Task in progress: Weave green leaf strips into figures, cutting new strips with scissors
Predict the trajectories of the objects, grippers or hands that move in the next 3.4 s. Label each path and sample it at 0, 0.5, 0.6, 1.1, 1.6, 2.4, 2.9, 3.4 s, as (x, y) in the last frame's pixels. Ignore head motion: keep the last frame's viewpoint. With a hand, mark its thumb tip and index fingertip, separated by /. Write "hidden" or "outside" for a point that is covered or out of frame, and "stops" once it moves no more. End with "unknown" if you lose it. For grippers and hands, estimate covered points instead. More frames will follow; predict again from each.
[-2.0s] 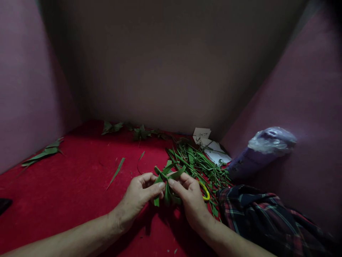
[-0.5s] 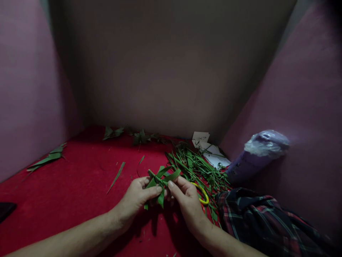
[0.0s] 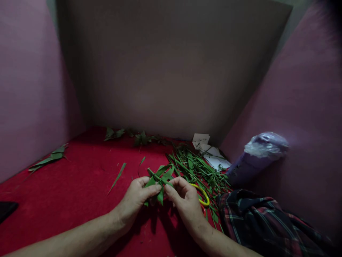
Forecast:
woven green leaf figure: (160, 181) (161, 182) (161, 182) (160, 182) (161, 183) (161, 183) (161, 182) (163, 188)
left hand: (164, 186)/(165, 189) (162, 184)/(159, 183) (162, 184)/(160, 185) (161, 183)/(160, 183) (161, 183)/(160, 189) (160, 181)/(159, 186) (160, 182)/(161, 183) (163, 184)/(164, 186)
right hand: (166, 185)/(169, 191) (167, 184)/(170, 191) (168, 183)/(170, 190) (169, 185)/(170, 195) (173, 180)/(175, 196) (181, 175)/(172, 182) (167, 186)/(170, 179) (167, 185)/(169, 190)

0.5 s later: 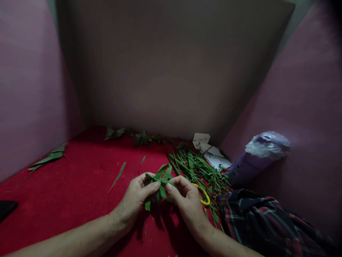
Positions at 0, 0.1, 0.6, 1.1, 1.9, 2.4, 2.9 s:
right hand: (168, 184)/(170, 190) (169, 183)/(171, 189) (170, 184)/(171, 195) (174, 180)/(176, 195) (182, 174)/(172, 182) (168, 185)/(171, 179) (167, 185)/(169, 189)

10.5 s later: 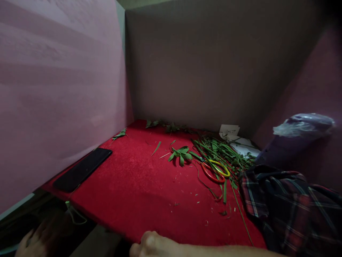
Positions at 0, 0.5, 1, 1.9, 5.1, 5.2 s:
long narrow green leaf: hidden hidden outside (152, 182) (133, 153) (133, 153)

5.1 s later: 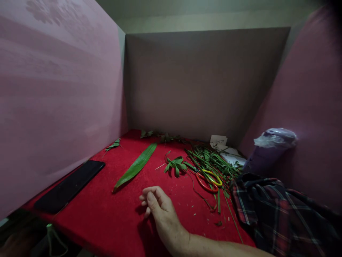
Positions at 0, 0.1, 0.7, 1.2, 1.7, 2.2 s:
broad green leaf with notched end: hidden hidden hidden outside (147, 215) (153, 196)
right hand: (149, 191)/(143, 195) (148, 193)/(142, 197) (146, 196)/(141, 203) outside/(112, 232) (154, 187)/(155, 178) (158, 180)/(158, 179)

